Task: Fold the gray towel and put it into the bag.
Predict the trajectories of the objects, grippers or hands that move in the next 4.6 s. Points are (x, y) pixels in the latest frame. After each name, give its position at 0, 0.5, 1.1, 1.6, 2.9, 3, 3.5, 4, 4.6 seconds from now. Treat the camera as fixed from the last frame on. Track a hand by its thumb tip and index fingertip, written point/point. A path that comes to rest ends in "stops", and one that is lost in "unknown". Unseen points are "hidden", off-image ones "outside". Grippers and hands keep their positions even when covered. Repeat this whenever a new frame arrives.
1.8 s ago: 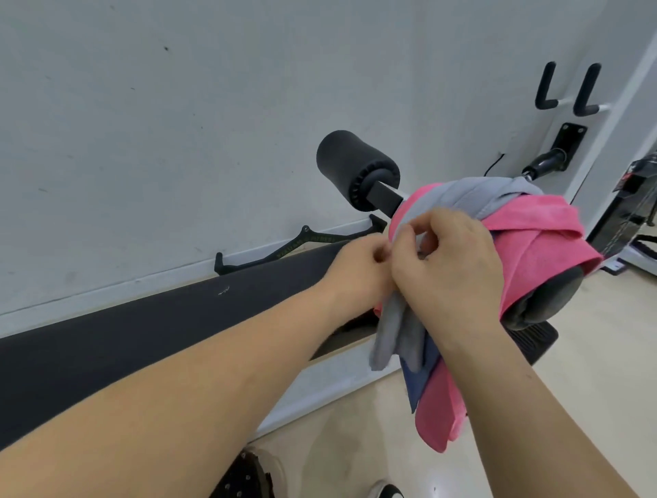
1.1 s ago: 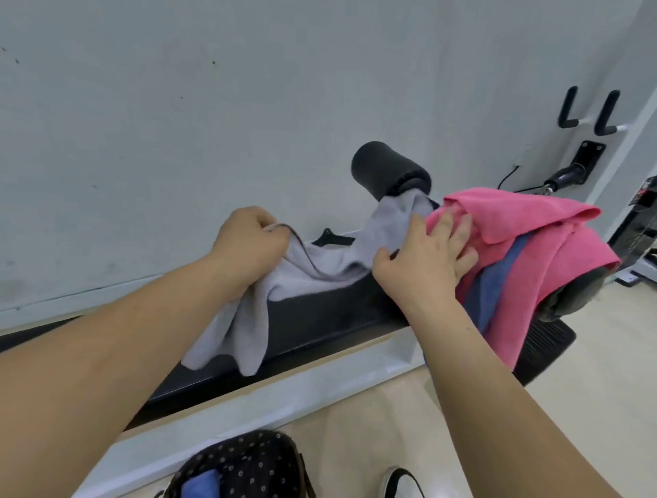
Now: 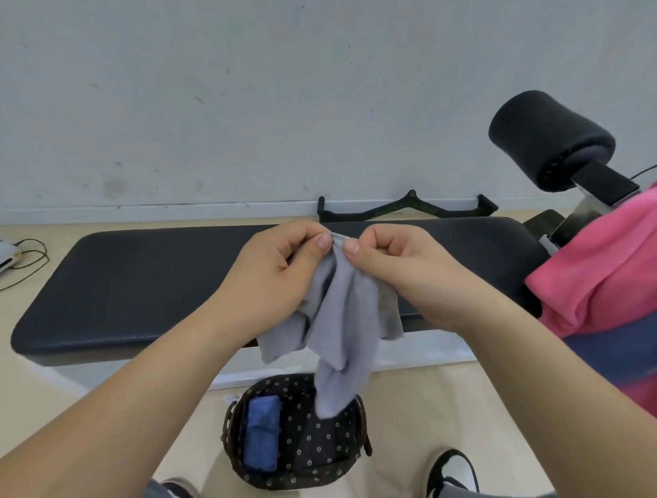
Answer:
gray towel: (339, 313) (378, 396) (358, 334) (340, 291) (312, 252) (314, 255) (331, 268) (331, 268) (384, 269)
left hand: (325, 237)/(338, 252) (333, 301)/(315, 309) (212, 269)/(217, 278) (237, 240)/(233, 253) (192, 242)/(175, 236) (191, 263)/(175, 256) (244, 268)/(239, 239) (392, 287)/(384, 251) (425, 298)/(420, 288)
right hand: (343, 241)/(365, 268) (407, 345)/(438, 345) (494, 286)/(477, 282) (446, 237)/(436, 233) (270, 252)/(291, 228) (273, 251)/(289, 230) (276, 264)/(281, 249) (441, 272)/(454, 261) (511, 292)/(522, 303)

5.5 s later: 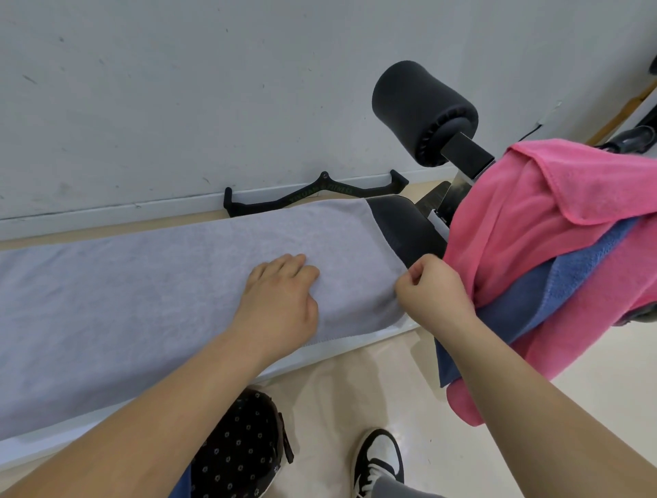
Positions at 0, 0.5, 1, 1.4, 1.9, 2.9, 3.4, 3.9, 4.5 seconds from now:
gray towel: (174, 308) (109, 308) (19, 321) outside (6, 337) (175, 302) (107, 304) (135, 313) (126, 303)
left hand: (303, 296)/(310, 276) (286, 258)/(282, 274) (241, 274)/(235, 281) (121, 281)/(89, 302) (26, 340)/(1, 359) (206, 291)/(173, 314) (190, 329)/(157, 337) (121, 339)/(118, 344) (151, 324)/(111, 339)
right hand: (410, 276)/(411, 283) (270, 293)/(279, 304) (252, 238)/(260, 259) (106, 192)/(117, 195) (191, 239)/(220, 240) (213, 224)/(226, 234) (201, 215)/(204, 228) (155, 218)/(172, 240) (211, 221)/(226, 224)

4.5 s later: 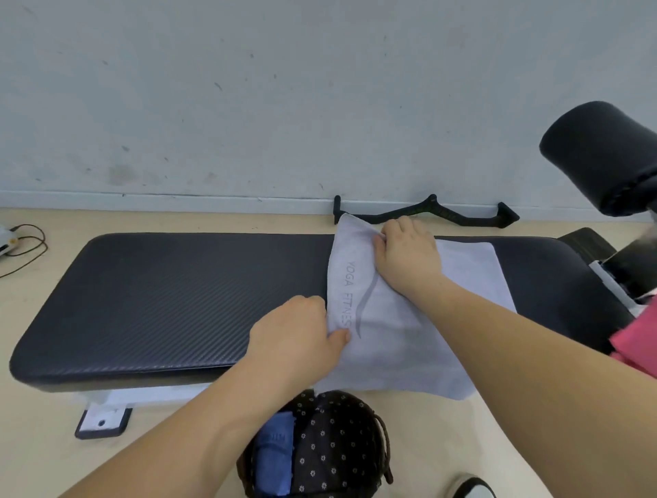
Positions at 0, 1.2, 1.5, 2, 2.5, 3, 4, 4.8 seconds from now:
gray towel: (411, 313) (375, 353) (374, 349) (370, 370) (357, 374) (365, 375) (355, 308) (355, 302)
left hand: (347, 323)/(317, 329) (316, 318)/(298, 323) (305, 312)/(300, 317) (306, 315)/(280, 325) (289, 324)/(289, 323) (290, 320)/(288, 303) (270, 229)/(284, 232) (305, 394)/(321, 303)
right hand: (381, 235)/(389, 240) (439, 285)/(439, 286) (452, 297)/(457, 295) (459, 332)/(461, 334) (472, 346)/(475, 342) (496, 358)/(480, 348) (441, 238)/(427, 227) (428, 286)/(434, 265)

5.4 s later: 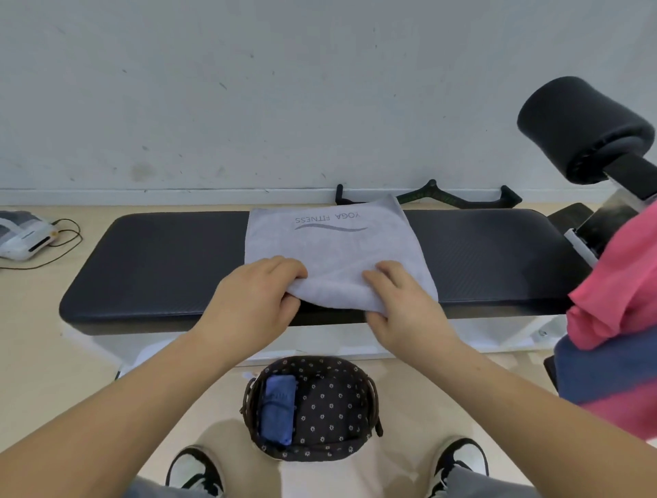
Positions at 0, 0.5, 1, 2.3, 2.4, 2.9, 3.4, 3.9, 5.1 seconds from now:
gray towel: (337, 257) (337, 261) (347, 279) (326, 257) (325, 256) (376, 267) (375, 265) (369, 263) (373, 291)
left hand: (284, 296)/(298, 284) (241, 280)/(263, 284) (263, 249)/(274, 256) (270, 204)/(268, 220) (275, 203)/(274, 216) (407, 246)/(397, 240) (358, 259)/(330, 239) (356, 257)/(340, 265) (387, 306)/(370, 288)
right hand: (368, 310)/(366, 276) (439, 300)/(438, 313) (434, 255)/(423, 268) (338, 278)/(343, 245) (331, 279)/(337, 247) (416, 242)/(409, 270) (404, 258)/(410, 264) (395, 260)/(388, 239) (382, 268)/(392, 278)

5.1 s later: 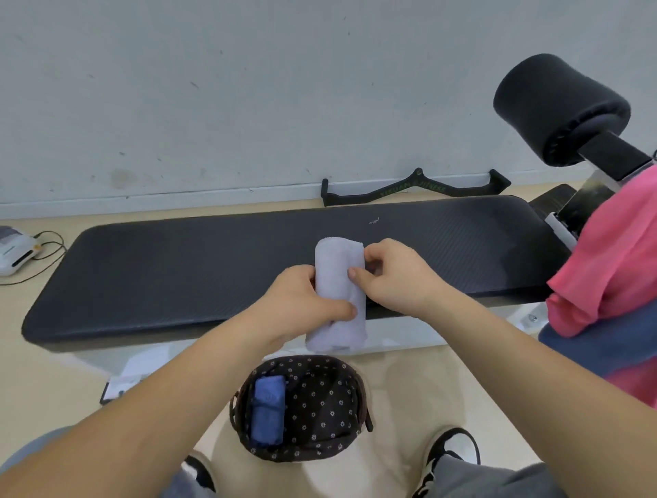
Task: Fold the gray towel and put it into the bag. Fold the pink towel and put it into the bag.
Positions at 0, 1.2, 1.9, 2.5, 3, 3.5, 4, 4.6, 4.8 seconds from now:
gray towel: (339, 293) (301, 397) (299, 402) stops
pink towel: (613, 262) (613, 262) (613, 262) (613, 262) (613, 262) outside (518, 236) (338, 316) (341, 348)
left hand: (355, 307)/(340, 289) (275, 406)/(271, 405) (289, 428)/(302, 386) (350, 365)/(360, 365) (621, 293)/(630, 299) outside (505, 39)/(532, 27) (321, 163)/(326, 196) (326, 238)/(330, 181)
right hand: (350, 267)/(362, 277) (305, 413)/(309, 413) (323, 407)/(313, 399) (369, 356)/(359, 358) outside/(634, 238) outside (587, 204)/(618, 187) (398, 227)/(413, 274) (361, 237)/(377, 278)

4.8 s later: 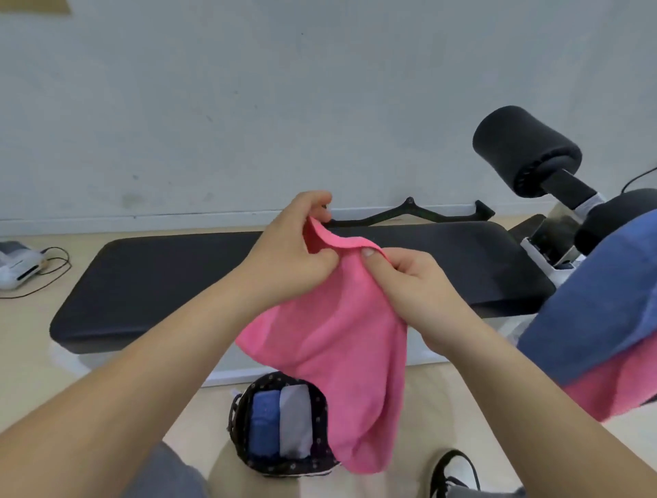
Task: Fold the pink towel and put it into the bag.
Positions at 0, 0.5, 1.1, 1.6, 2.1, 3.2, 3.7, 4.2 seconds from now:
pink towel: (344, 339) (331, 315) (336, 334) (320, 313) (315, 292) (308, 278) (300, 284) (331, 275)
left hand: (332, 248)/(337, 202) (290, 246)/(303, 259) (219, 266)/(243, 264) (192, 267)/(213, 260) (206, 232)/(213, 225) (202, 273)/(205, 248) (364, 273)/(357, 276) (437, 257)/(461, 245)
right hand: (362, 246)/(374, 283) (352, 300)/(365, 302) (446, 311)/(447, 318) (455, 276)/(458, 271) (407, 228)/(410, 230) (280, 278)/(288, 257) (440, 268)/(449, 265) (441, 268)/(448, 269)

